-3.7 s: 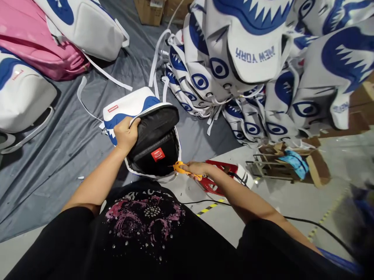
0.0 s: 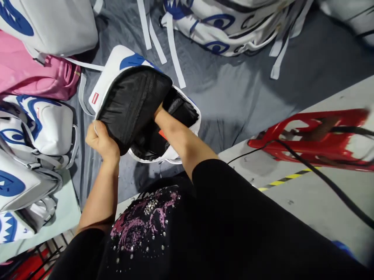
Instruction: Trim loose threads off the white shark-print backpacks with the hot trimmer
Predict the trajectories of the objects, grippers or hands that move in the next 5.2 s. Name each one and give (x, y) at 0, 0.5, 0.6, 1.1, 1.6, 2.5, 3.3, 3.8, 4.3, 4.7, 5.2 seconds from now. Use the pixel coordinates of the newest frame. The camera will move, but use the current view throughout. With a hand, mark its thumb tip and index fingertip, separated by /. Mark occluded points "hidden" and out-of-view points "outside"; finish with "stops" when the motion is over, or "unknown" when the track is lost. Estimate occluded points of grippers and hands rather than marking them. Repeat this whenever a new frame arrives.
white shark-print backpack: (143, 105) (127, 108) (128, 110) (130, 110) (141, 105) (140, 108) (146, 112) (149, 112) (166, 105) (152, 105) (154, 87)
orange hot trimmer: hidden (212, 106) (194, 106) (177, 116) (185, 110) (168, 102) (173, 104) (185, 116) (179, 132) (174, 146) (198, 101)
left hand: (99, 121)/(107, 137) (114, 116)/(120, 131) (118, 117)/(123, 130) (118, 119)/(123, 127) (121, 111)/(122, 122) (180, 140)/(179, 136) (192, 158)/(194, 157) (147, 136)/(139, 117) (153, 118)/(150, 101) (142, 114)/(140, 98) (144, 92)/(138, 86)

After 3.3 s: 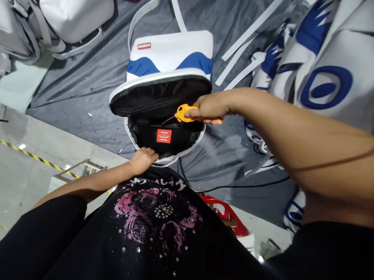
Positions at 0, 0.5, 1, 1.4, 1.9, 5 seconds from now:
white shark-print backpack: (167, 95) (168, 97) (184, 108) (177, 96) (194, 86) (166, 73)
orange hot trimmer: (188, 114) (184, 131) (168, 135) (154, 140) (202, 133) (248, 136)
left hand: (155, 158)/(157, 159) (147, 112)/(158, 91) (165, 106)/(179, 91) (163, 92)/(176, 79) (184, 79)/(186, 68) (185, 120)/(198, 101)
right hand: (180, 116)/(195, 123) (182, 135)/(184, 137) (151, 114)/(153, 122) (161, 133)/(163, 143) (210, 133)/(195, 137) (229, 141)/(249, 149)

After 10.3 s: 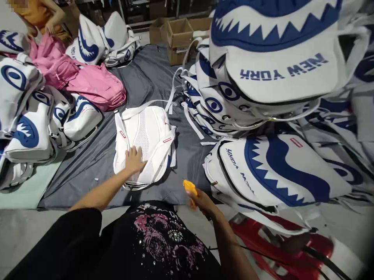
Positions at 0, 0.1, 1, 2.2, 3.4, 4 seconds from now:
orange hot trimmer: (190, 189) (201, 184) (143, 144) (189, 140) (166, 192) (168, 187)
left hand: (147, 158)/(139, 146) (143, 163)/(132, 150) (120, 160)/(127, 162) (157, 174)/(153, 162) (119, 159)/(131, 158) (114, 160)/(129, 162)
right hand: (189, 187)/(191, 195) (197, 181)/(196, 189) (139, 146)/(147, 150) (185, 142)/(195, 141) (162, 196)/(169, 197) (165, 190)/(172, 191)

